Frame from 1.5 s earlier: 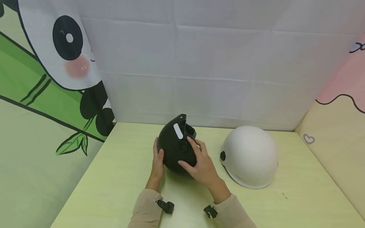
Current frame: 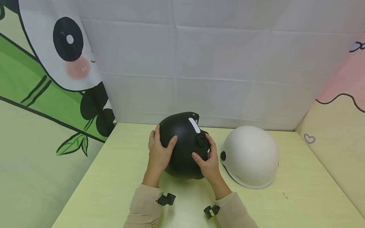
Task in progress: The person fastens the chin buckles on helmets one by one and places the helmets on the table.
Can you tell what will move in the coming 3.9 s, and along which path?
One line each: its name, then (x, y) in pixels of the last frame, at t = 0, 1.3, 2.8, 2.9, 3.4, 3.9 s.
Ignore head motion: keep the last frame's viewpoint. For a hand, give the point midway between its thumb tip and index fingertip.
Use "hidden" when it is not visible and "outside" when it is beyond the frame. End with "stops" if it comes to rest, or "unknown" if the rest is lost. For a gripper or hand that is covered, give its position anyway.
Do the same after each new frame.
black helmet: (183, 145) (183, 145) (186, 147) (186, 147) (188, 150) (188, 152)

